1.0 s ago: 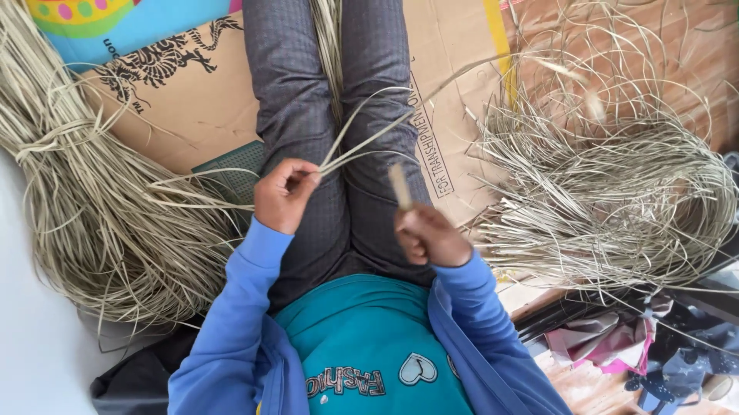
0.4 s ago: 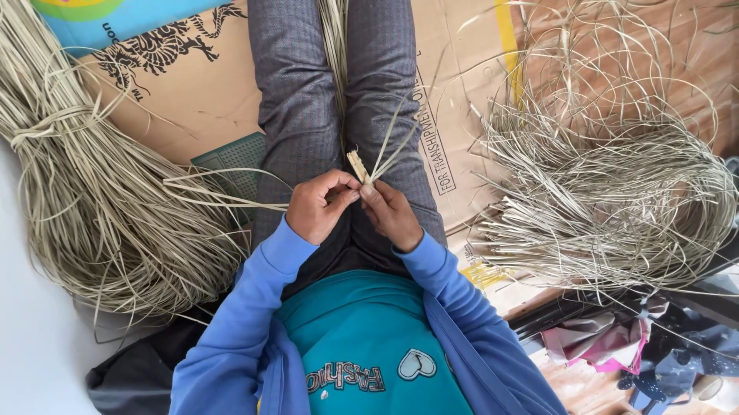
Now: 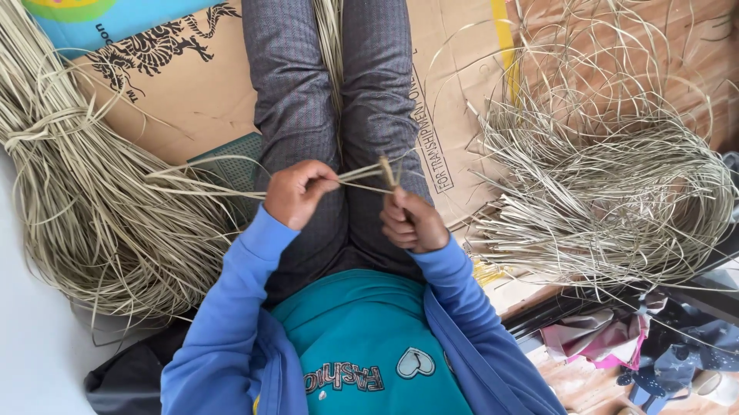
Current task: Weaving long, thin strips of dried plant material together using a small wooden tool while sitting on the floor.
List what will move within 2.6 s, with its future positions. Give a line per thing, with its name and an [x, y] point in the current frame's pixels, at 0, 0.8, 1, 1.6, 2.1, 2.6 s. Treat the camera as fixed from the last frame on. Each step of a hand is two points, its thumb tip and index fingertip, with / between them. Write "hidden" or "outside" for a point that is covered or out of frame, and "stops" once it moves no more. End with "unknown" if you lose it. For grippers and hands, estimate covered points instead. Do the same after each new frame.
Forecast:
small flat wooden tool: [388, 175] [364, 173] [359, 175] [450, 161] [405, 177] [415, 142]
small bunch of thin dried plant strips: [343, 179] [361, 189] [362, 190] [315, 164] [342, 190] [360, 190]
left hand: [336, 182]/[333, 179] [357, 191]/[356, 188] [355, 192]/[352, 187] [311, 170]/[309, 163] [357, 185]/[355, 182] [361, 194]/[356, 195]
right hand: [402, 185]/[406, 217] [372, 191]/[366, 205] [378, 185]/[379, 217] [448, 185]/[431, 197] [381, 179]/[362, 161] [395, 143]/[408, 167]

